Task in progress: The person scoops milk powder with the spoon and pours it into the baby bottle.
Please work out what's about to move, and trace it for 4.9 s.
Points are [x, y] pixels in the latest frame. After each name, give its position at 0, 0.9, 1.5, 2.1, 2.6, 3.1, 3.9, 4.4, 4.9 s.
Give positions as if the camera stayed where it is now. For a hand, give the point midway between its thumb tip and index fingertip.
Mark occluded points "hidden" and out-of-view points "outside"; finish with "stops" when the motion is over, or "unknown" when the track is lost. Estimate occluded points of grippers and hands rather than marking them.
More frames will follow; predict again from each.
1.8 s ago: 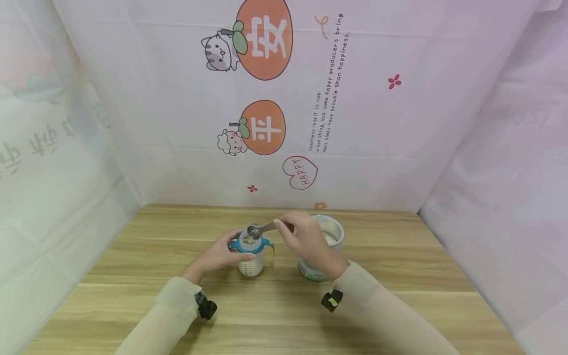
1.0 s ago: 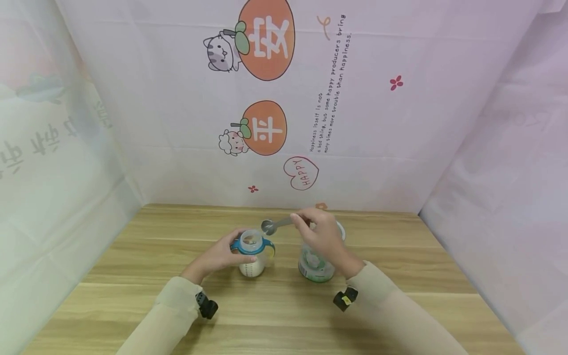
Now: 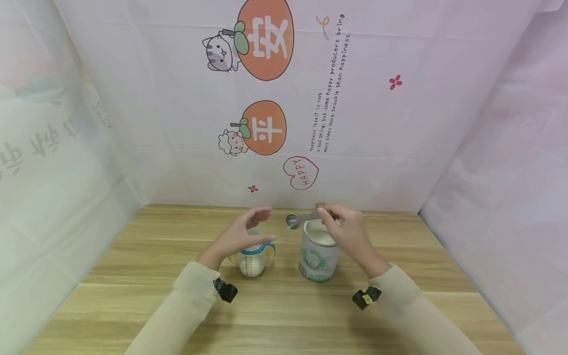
metal measuring spoon: [304, 218] [328, 221] [331, 228] [331, 232] [330, 233] [329, 234] [330, 236] [334, 231] [335, 228]
left hand: [278, 223] [309, 228] [320, 232] [328, 236] stops
right hand: [324, 213] [348, 215] [348, 222] [343, 226] [339, 229] [337, 234] [339, 234] [347, 228] [352, 222]

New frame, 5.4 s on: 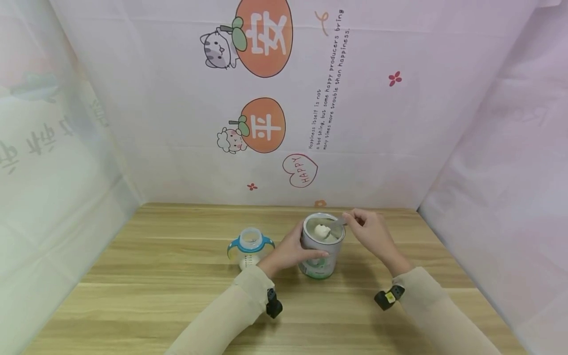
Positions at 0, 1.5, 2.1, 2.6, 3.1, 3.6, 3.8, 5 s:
metal measuring spoon: [334, 226] [337, 226] [337, 223] [337, 221] [333, 218] [320, 216] [315, 217] [275, 216]
left hand: [328, 235] [328, 234] [329, 234] [323, 228] [318, 224] [308, 219] [305, 218] [263, 235]
right hand: [352, 221] [355, 220] [357, 217] [360, 216] [357, 214] [345, 211] [340, 211] [301, 212]

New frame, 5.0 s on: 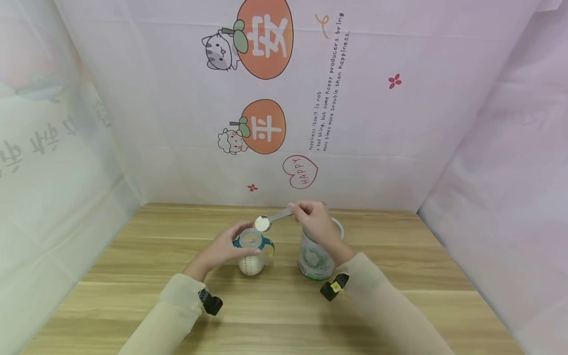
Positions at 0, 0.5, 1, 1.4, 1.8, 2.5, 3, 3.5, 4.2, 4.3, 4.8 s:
metal measuring spoon: [275, 217] [266, 220] [261, 225] [258, 231] [258, 232] [259, 234] [260, 233] [260, 234] [261, 233] stops
right hand: [300, 213] [286, 216] [278, 222] [270, 227] [270, 231] [269, 236] [269, 236] [269, 238] [270, 237] [270, 236] [275, 229]

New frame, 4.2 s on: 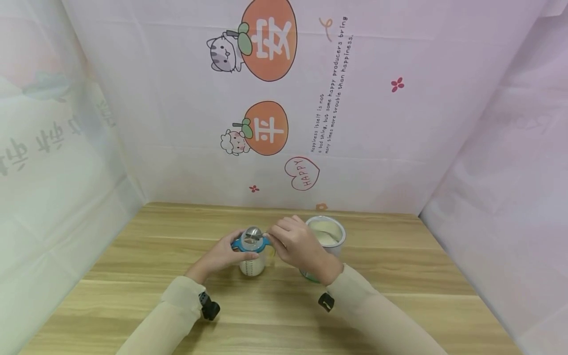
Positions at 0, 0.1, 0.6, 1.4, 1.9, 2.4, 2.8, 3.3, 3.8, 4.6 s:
metal measuring spoon: [263, 234] [263, 233] [263, 229] [269, 225] [282, 221] [299, 216] [311, 214] [323, 215] [331, 220] [333, 227]
left hand: [260, 242] [260, 242] [260, 242] [261, 238] [263, 232] [269, 225] [281, 221] [291, 221] [311, 226] [328, 235]
right hand: [272, 238] [272, 237] [276, 229] [286, 222] [301, 217] [319, 213] [331, 210] [344, 212] [354, 215] [347, 222]

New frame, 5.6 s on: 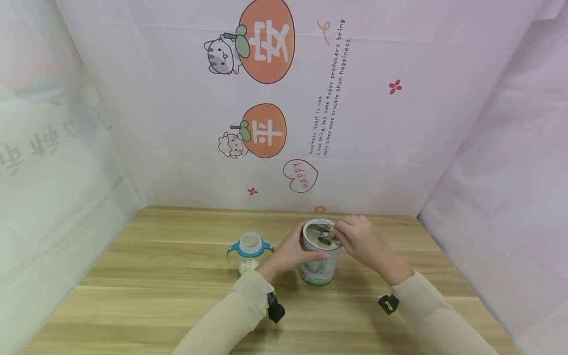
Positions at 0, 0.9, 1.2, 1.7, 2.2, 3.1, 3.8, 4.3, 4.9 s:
right hand: [338, 232] [335, 239] [332, 242] [334, 241] [341, 235] [354, 226] [355, 227] [356, 223] [356, 220]

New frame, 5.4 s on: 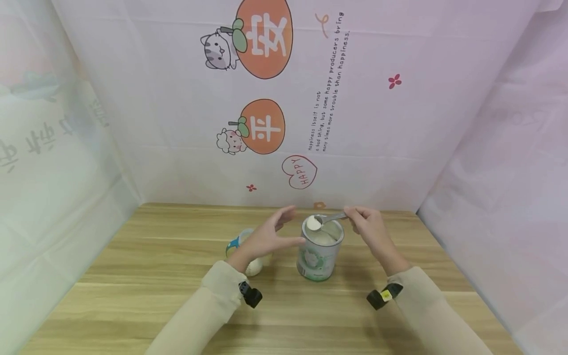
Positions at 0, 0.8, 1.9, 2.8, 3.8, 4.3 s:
metal measuring spoon: [328, 219] [298, 213] [266, 220] [260, 230] [260, 233] [260, 236]
left hand: [306, 222] [275, 221] [259, 241] stops
right hand: [349, 214] [323, 210] [286, 216] [270, 225] [269, 237] [269, 238]

